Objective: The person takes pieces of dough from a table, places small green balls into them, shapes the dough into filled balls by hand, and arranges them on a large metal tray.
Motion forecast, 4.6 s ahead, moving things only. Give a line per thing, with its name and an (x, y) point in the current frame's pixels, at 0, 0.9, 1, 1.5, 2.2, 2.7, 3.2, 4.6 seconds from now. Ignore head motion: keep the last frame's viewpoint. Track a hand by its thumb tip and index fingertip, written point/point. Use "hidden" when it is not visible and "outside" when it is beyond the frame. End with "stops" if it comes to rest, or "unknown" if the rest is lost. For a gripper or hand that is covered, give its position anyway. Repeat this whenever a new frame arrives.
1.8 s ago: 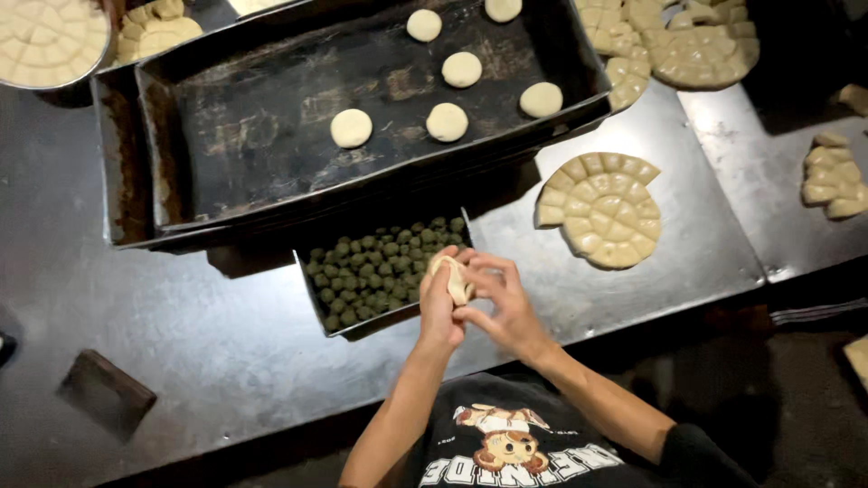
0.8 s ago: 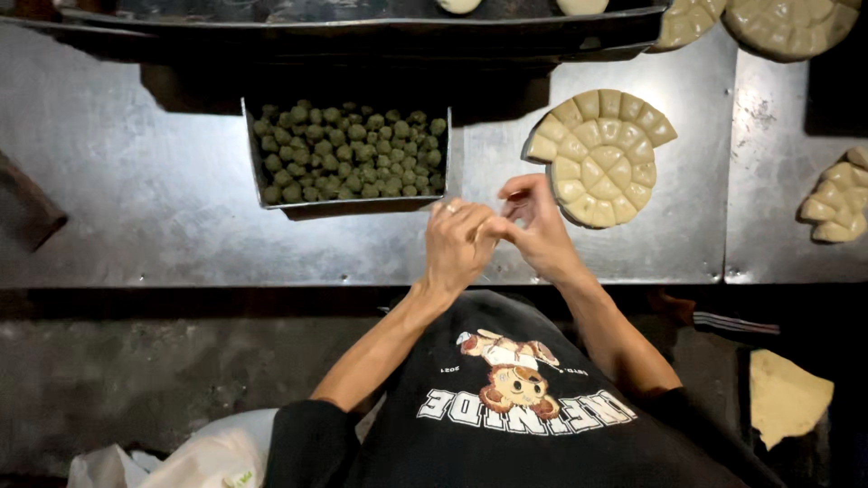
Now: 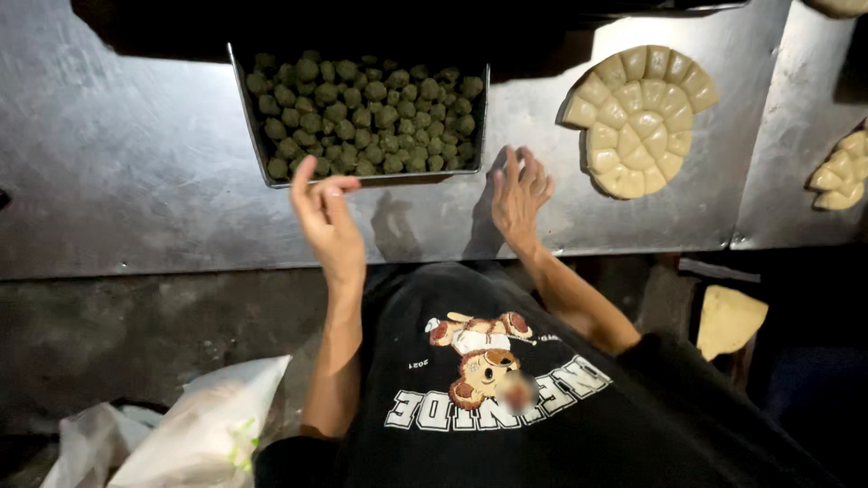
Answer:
filled dough ball: hidden (514, 184) (514, 184) (428, 99) outside outside stops
pale dough portion: (704, 95) (704, 95) (704, 95) (704, 95) (704, 95) (704, 95) (603, 172) (336, 164)
left hand: (332, 186)/(310, 160) (373, 150)/(381, 140) (376, 157)/(386, 147) (311, 179)/(324, 165) (230, 171)/(241, 156) outside (389, 43)/(392, 34) (339, 172)/(354, 172)
right hand: (501, 177)/(513, 150) (501, 162)/(512, 142) (516, 173)/(525, 155) (447, 117)/(434, 63) outside (492, 149)/(484, 140) (618, 174)/(611, 174) (459, 147)/(453, 130)

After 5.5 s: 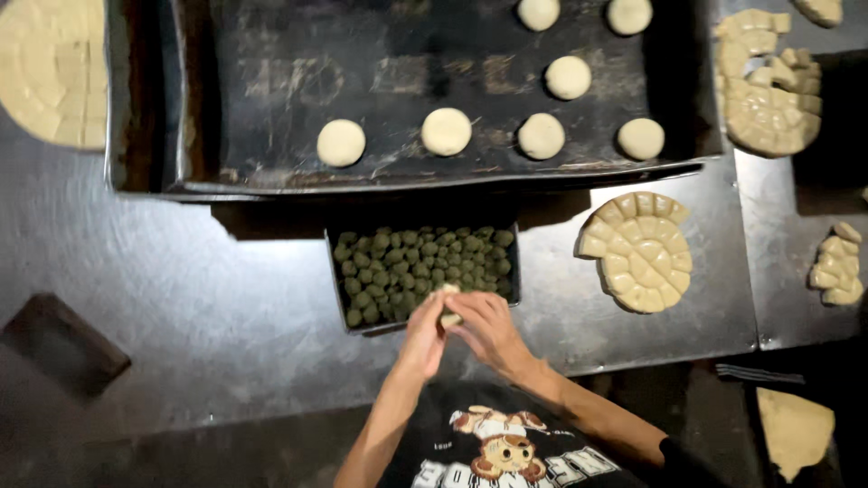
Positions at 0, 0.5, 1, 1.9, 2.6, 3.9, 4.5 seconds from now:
pale dough portion: (449, 305) (543, 330) (580, 332) hidden hidden (574, 324) (556, 46)
small green filling ball: (524, 320) (547, 334) hidden hidden hidden hidden hidden
left hand: (437, 295)/(452, 290) (557, 341)/(530, 286) (570, 316)/(576, 301) (616, 358)/(600, 352) (413, 321)/(386, 305) (397, 307)/(403, 296) (407, 318)/(413, 304)
right hand: (453, 331)/(451, 300) (555, 335)/(553, 319) (614, 359)/(611, 343) (593, 355)/(578, 324) (543, 300)/(551, 281) (584, 326)/(573, 296) (501, 274)/(492, 262)

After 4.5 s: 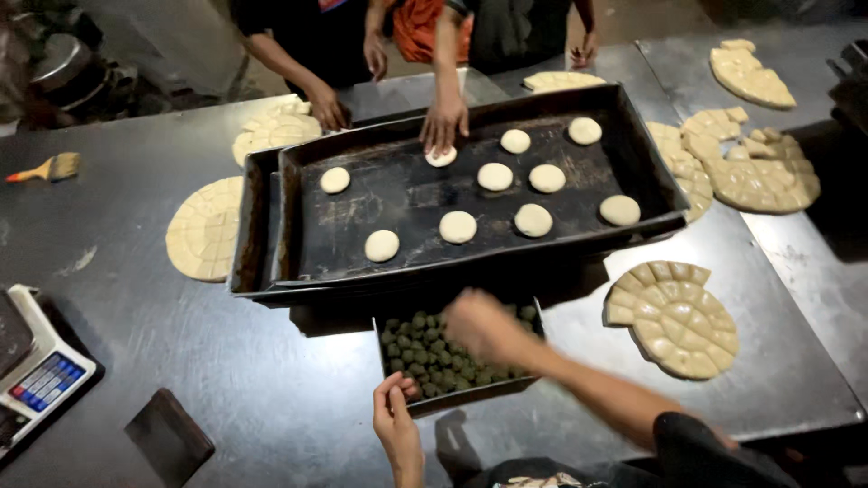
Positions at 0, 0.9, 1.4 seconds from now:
small square dough piece: (698, 275) (733, 257) hidden
left hand: (393, 386)/(400, 376) (557, 375)/(562, 370) (577, 393)/(577, 386)
right hand: (456, 334)/(447, 323) (680, 278)/(679, 267) (697, 284)/(701, 286)

